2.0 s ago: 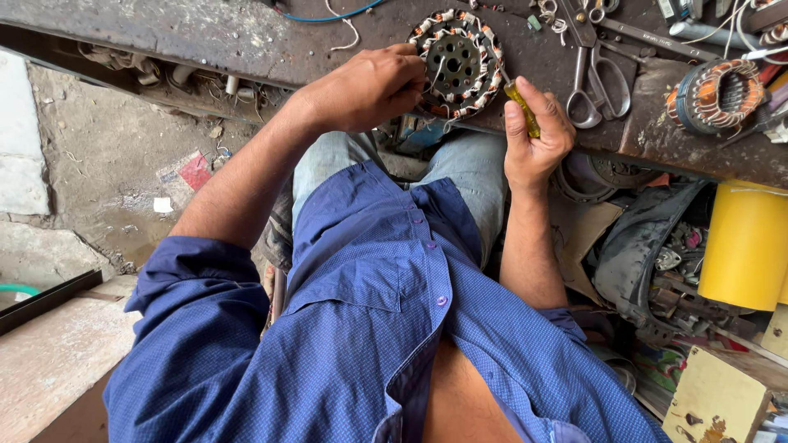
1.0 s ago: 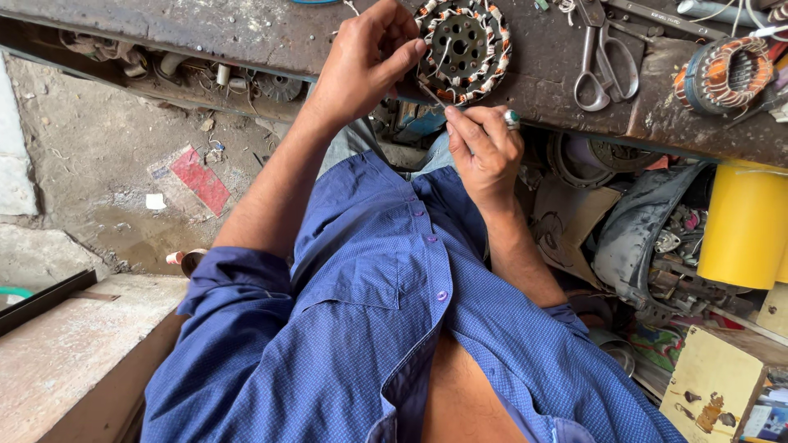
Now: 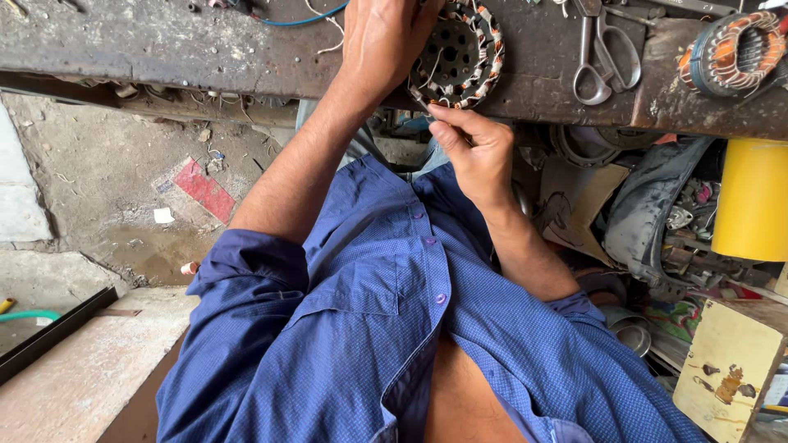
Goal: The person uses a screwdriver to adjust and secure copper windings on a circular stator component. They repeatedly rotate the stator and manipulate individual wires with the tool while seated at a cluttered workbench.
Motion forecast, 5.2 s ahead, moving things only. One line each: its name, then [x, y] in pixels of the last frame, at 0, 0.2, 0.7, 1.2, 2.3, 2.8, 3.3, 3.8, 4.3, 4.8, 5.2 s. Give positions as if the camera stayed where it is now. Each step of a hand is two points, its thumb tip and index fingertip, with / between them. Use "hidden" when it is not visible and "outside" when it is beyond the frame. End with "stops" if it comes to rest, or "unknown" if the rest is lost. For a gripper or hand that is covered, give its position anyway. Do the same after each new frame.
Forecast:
yellow-handled screwdriver: [427, 110] [431, 111] [447, 116] [597, 71] [534, 74] [509, 49] [491, 50] [494, 59] [499, 63] [502, 66] [502, 58]
left hand: outside outside outside [401, 114]/[398, 89] [419, 107]/[419, 99] [410, 120]/[410, 111] [408, 118]/[404, 109] [407, 114]/[405, 107] [401, 102]/[398, 97] [408, 112]/[409, 81] [406, 104]/[404, 92]
right hand: [433, 123]/[434, 103] [443, 120]/[436, 106] [457, 132]/[451, 118] [599, 89]/[603, 73] [535, 78]/[539, 63] [500, 46]/[510, 26] [484, 49]/[494, 30] [480, 52]/[492, 33] [482, 58]/[495, 37] [484, 59]/[498, 40] [487, 56]/[504, 31]

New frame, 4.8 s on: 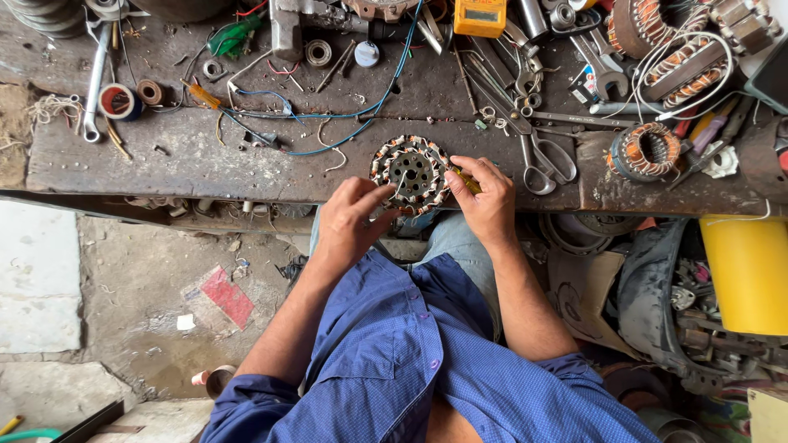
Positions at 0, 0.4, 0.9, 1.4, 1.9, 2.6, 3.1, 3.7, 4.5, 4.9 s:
yellow-handled screwdriver: [462, 175] [461, 169] [461, 159] [462, 162] [463, 163] [459, 167] [460, 170] [458, 168] [430, 214] [429, 241]
left hand: [392, 212]/[390, 191] [391, 206]/[388, 198] [389, 207]/[387, 197] [384, 199]/[382, 192] [376, 199]/[375, 188] [384, 203]/[381, 198] [387, 208]/[390, 194] [388, 206]/[387, 198] [361, 152]/[344, 145] [367, 147]/[348, 142]
right hand: [447, 171]/[455, 158] [450, 169]/[459, 152] [458, 164]/[465, 147] [460, 166]/[466, 153] [460, 166]/[466, 155] [450, 170]/[458, 155] [448, 171]/[455, 154] [446, 173]/[454, 154] [433, 222]/[431, 205] [419, 233]/[418, 216]

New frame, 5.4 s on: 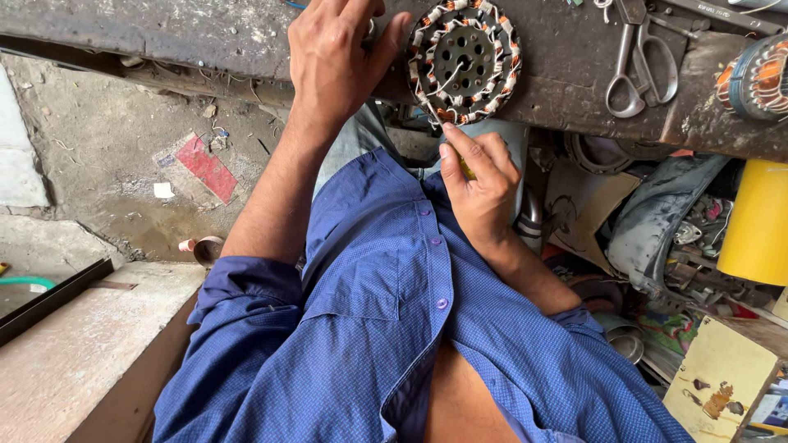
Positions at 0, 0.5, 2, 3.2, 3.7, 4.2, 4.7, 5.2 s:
yellow-handled screwdriver: [457, 153] [435, 122] [593, 94] [586, 90] [586, 89] [604, 79] [544, 39] [533, 47]
left hand: [401, 21]/[377, 11] [417, 44]/[388, 8] [436, 90]/[424, 80] [432, 74]/[423, 69] [431, 79]/[423, 70] [424, 70]/[415, 65] [415, 66]/[406, 71] [394, 46]/[391, 50]
right hand: [444, 148]/[449, 125] [438, 144]/[438, 122] [584, 94]/[597, 73] [578, 89]/[591, 70] [578, 88]/[591, 69] [594, 82]/[615, 56] [505, 20]/[532, 19] [490, 38]/[526, 39]

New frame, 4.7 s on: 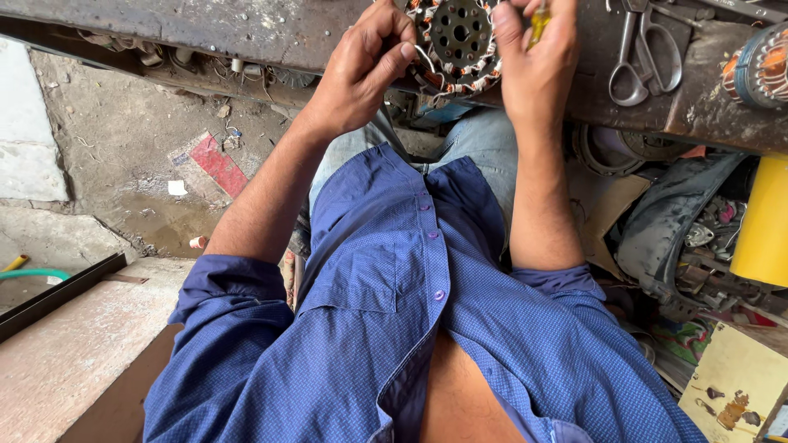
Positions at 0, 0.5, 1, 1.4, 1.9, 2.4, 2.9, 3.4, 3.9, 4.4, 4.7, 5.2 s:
flat round stator with copper windings and white ties: [458, 34] [453, 34] [450, 42] [452, 31] [457, 54] [462, 47] [472, 40] stops
yellow-handled screwdriver: [538, 22] [528, 31] [584, 35] [517, 74] [491, 142] [516, 120] [546, 94] [545, 95] [539, 94] [538, 94] [537, 97] [527, 168]
left hand: [412, 47]/[403, 52] [391, 26]/[389, 31] [399, 77]/[391, 51] [402, 58]/[396, 52] [427, 106]/[422, 82] [415, 76]/[422, 57] [461, 67]/[435, 59] [443, 79]/[438, 59] [441, 41]/[429, 51] [430, 51]/[421, 42] [441, 101]/[432, 46] [465, 103]/[439, 70]
right hand: [500, 4]/[526, 4] [485, 22]/[520, 24] [567, 29]/[562, 44] [484, 43]/[510, 72] [445, 124]/[486, 133] [458, 107]/[509, 107] [472, 99]/[532, 86] [471, 105]/[530, 91] [470, 102]/[528, 90] [471, 106]/[528, 92] [469, 108]/[525, 95] [500, 147]/[527, 151]

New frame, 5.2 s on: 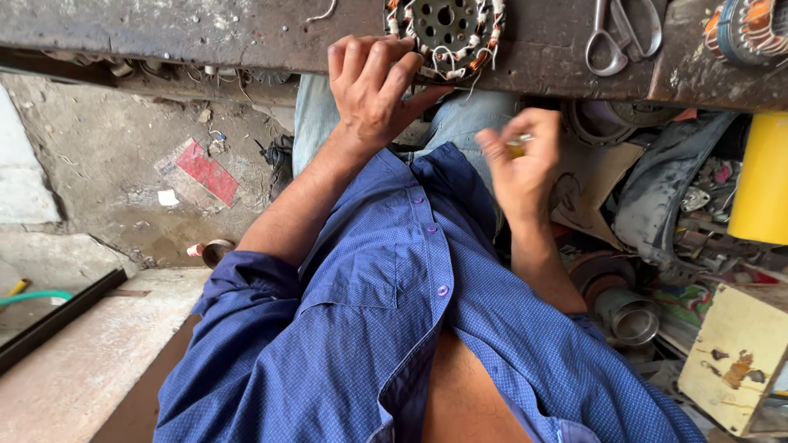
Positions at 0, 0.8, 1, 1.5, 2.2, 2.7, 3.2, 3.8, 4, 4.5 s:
yellow-handled screwdriver: [516, 148] [489, 120] [488, 119] [473, 92] [449, 88] [483, 110] [471, 90] [482, 104] [490, 104] [490, 102]
left hand: [446, 86]/[416, 53] [437, 83]/[420, 54] [436, 82]/[420, 54] [436, 83]/[419, 54] [433, 78]/[421, 50] [427, 78]/[420, 52] stops
right hand: [486, 128]/[515, 131] [470, 115]/[481, 101] [468, 114]/[479, 100] [474, 107]/[477, 96] [451, 105]/[459, 92] [468, 103]/[476, 91] [468, 103]/[474, 94] [461, 105]/[471, 89] [468, 100]/[479, 85] [471, 100]/[478, 85]

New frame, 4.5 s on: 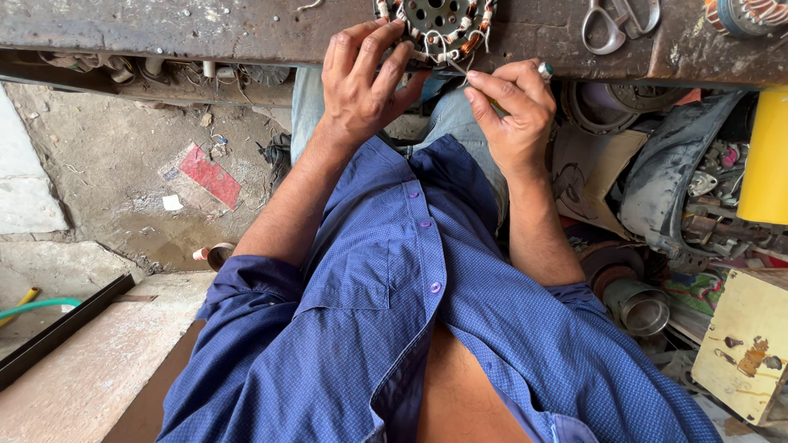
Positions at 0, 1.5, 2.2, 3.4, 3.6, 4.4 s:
flat round stator with copper windings and white ties: [436, 15] [436, 13] outside [433, 5] [439, 8] [433, 10]
yellow-handled screwdriver: [484, 91] [487, 87] [493, 106] [560, 11] outside [547, 8]
left hand: [416, 67]/[410, 39] [422, 71]/[409, 40] [438, 85]/[445, 56] [428, 47]/[424, 35] [439, 48]/[433, 31] [440, 70]/[441, 59]
right hand: [464, 89]/[470, 73] [468, 82]/[464, 66] [470, 104]/[470, 83] outside outside [526, 1]/outside

